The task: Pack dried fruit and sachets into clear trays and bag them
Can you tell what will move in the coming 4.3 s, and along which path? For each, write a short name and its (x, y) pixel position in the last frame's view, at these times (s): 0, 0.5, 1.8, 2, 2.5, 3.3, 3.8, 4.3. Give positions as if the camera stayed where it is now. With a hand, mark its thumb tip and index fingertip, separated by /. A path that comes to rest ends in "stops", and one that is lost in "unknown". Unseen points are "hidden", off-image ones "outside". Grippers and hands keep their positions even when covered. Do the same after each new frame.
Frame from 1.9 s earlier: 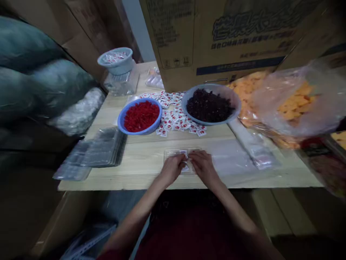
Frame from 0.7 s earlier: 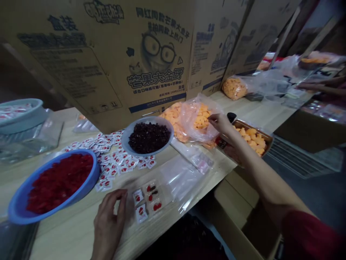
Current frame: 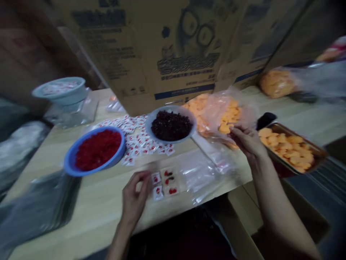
clear plastic tray lid: hidden hidden hidden hidden hidden hidden (42, 202) (36, 206)
orange dried mango piece: (225, 129) (143, 195) (146, 200) stops
orange dried mango piece: hidden hidden hidden (224, 153) (138, 185) (141, 193) stops
left hand: (150, 178)/(151, 175) (135, 196)/(135, 192) (145, 187)/(146, 182) (143, 184)/(146, 179) (138, 184)/(139, 182) (109, 190)/(113, 186) (52, 200)/(55, 203) (41, 204)/(42, 204)
right hand: (226, 127)/(225, 127) (144, 191)/(143, 185) unknown

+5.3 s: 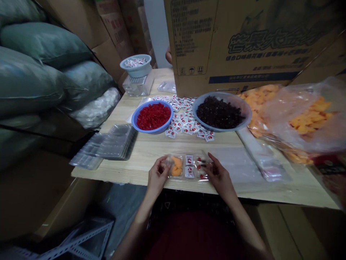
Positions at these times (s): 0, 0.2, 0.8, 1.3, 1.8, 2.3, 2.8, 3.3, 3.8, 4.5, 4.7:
clear plastic compartment tray: (189, 168) (190, 168) (190, 164) (189, 178) (175, 163) (175, 162) (182, 161) (203, 172) (207, 176) (210, 170) (212, 171)
clear plastic tray lid: (188, 165) (189, 166) (190, 163) (191, 177) (176, 162) (177, 160) (184, 160) (205, 170) (210, 175) (213, 169) (215, 170)
orange dried mango piece: (176, 171) (177, 171) (177, 168) (174, 185) (165, 176) (166, 174) (174, 173) (191, 183) (196, 186) (200, 181) (201, 181)
orange dried mango piece: (177, 162) (178, 163) (178, 159) (175, 174) (162, 165) (163, 163) (171, 162) (188, 169) (194, 173) (196, 168) (198, 169)
left hand: (171, 165)/(168, 157) (170, 164)/(168, 157) (174, 161)/(173, 162) (179, 177)/(178, 172) (168, 169)/(162, 171) (170, 167)/(163, 171) (178, 166)/(173, 168) (196, 173)/(193, 170) (201, 178)/(198, 175) (204, 172)/(201, 169) (206, 172)/(203, 169)
right hand: (206, 168)/(208, 154) (206, 168)/(207, 156) (205, 165)/(208, 156) (206, 175)/(209, 161) (228, 174)/(226, 175) (228, 171)/(226, 174) (224, 167)/(225, 171) (230, 164)/(230, 167) (228, 169)/(226, 171) (231, 173)/(227, 175) (231, 174)/(229, 177)

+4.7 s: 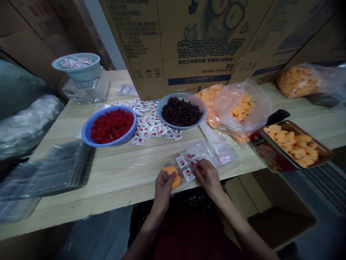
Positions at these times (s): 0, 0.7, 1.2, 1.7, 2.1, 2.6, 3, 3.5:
clear plastic compartment tray: (184, 168) (183, 165) (190, 173) (203, 165) (202, 163) (198, 168) (206, 171) (290, 210)
clear plastic packaging bag: (202, 157) (201, 156) (202, 162) (205, 162) (204, 163) (202, 168) (216, 172) (299, 213)
orange dried mango piece: (176, 182) (176, 181) (182, 187) hidden hidden hidden hidden hidden
orange dried mango piece: (170, 171) (169, 171) (176, 176) (186, 169) hidden hidden hidden hidden
left hand: (176, 173)/(174, 170) (175, 173)/(172, 170) (182, 179)/(180, 176) (193, 179)/(194, 172) (181, 173)/(174, 169) (179, 177)/(175, 180) (185, 191)/(184, 186) (179, 173)/(176, 171)
right hand: (199, 167)/(197, 170) (203, 168)/(199, 164) (193, 157)/(191, 160) (190, 164)/(188, 167) (182, 174)/(182, 180) (184, 195)/(179, 176) (217, 193)/(206, 178) (303, 215)/(296, 206)

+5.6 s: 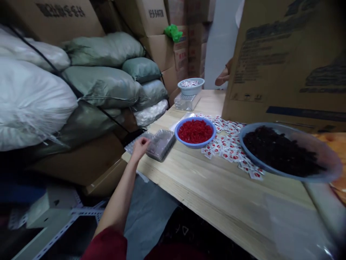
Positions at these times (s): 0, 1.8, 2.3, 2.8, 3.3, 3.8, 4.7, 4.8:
clear plastic compartment tray: (139, 143) (139, 145) (138, 145) (138, 132) (225, 192) stops
red dried fruit piece: hidden hidden hidden hidden hidden (196, 138) (229, 188) (234, 189)
dark dried fruit piece: hidden hidden hidden hidden hidden (287, 158) (243, 192) (238, 192)
left hand: (152, 143)/(151, 144) (144, 149)/(143, 148) (145, 147)/(143, 148) (145, 146)/(147, 149) (195, 150)/(194, 155) (199, 141)/(199, 141) (233, 188)/(231, 188) (238, 190)/(236, 190)

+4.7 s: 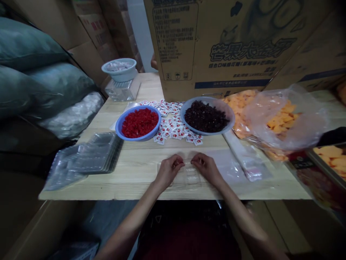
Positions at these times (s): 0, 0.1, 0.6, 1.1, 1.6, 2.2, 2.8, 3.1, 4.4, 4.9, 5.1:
red dried fruit piece: hidden hidden hidden hidden hidden hidden (137, 125) (170, 143) (187, 166) stops
dark dried fruit piece: hidden hidden hidden hidden hidden hidden (219, 123) (227, 121) (190, 168) stops
red dried fruit piece: hidden hidden hidden hidden hidden hidden hidden hidden (140, 123) (191, 176) (194, 176)
left hand: (184, 164)/(182, 164) (187, 163)/(187, 164) (152, 133)/(153, 130) (141, 137)/(142, 137) (142, 128)/(141, 129) (142, 132)/(142, 128) (138, 124)/(136, 122) (171, 145)/(171, 140) (142, 122)/(141, 122) (195, 176)/(196, 178) (194, 177)/(196, 179)
right hand: (193, 160)/(194, 162) (191, 164)/(191, 166) (201, 158)/(195, 154) (204, 128)/(201, 125) (197, 115)/(199, 108) (212, 124)/(207, 120) (220, 127)/(217, 128) (220, 124)/(220, 124) (198, 175)/(196, 177) (204, 174)/(200, 176) (200, 178)/(196, 180)

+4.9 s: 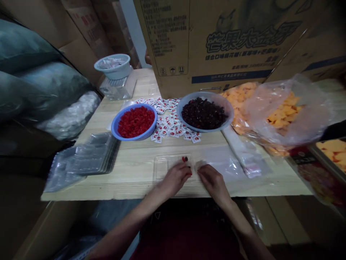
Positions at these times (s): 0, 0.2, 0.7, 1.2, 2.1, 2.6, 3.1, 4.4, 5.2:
orange dried mango piece: hidden hidden hidden hidden hidden hidden (277, 121) (159, 164) (161, 161)
small red and white sachet: hidden hidden (165, 130) (169, 150) (172, 161) stops
small red and white sachet: hidden hidden (189, 138) (193, 140) (175, 176) stops
left hand: (192, 175)/(193, 176) (191, 175)/(193, 177) (171, 134)/(172, 130) (167, 152)/(168, 155) (169, 156)/(171, 151) (173, 170)/(176, 165) (175, 161)/(177, 159) (158, 171)/(162, 171) (159, 162)/(162, 158)
right hand: (200, 172)/(197, 175) (197, 177)/(193, 179) (191, 142)/(187, 138) (192, 141)/(191, 141) (176, 173)/(174, 175) (254, 150)/(249, 148) (280, 108)/(281, 110) (183, 168)/(180, 164) (218, 179)/(215, 177)

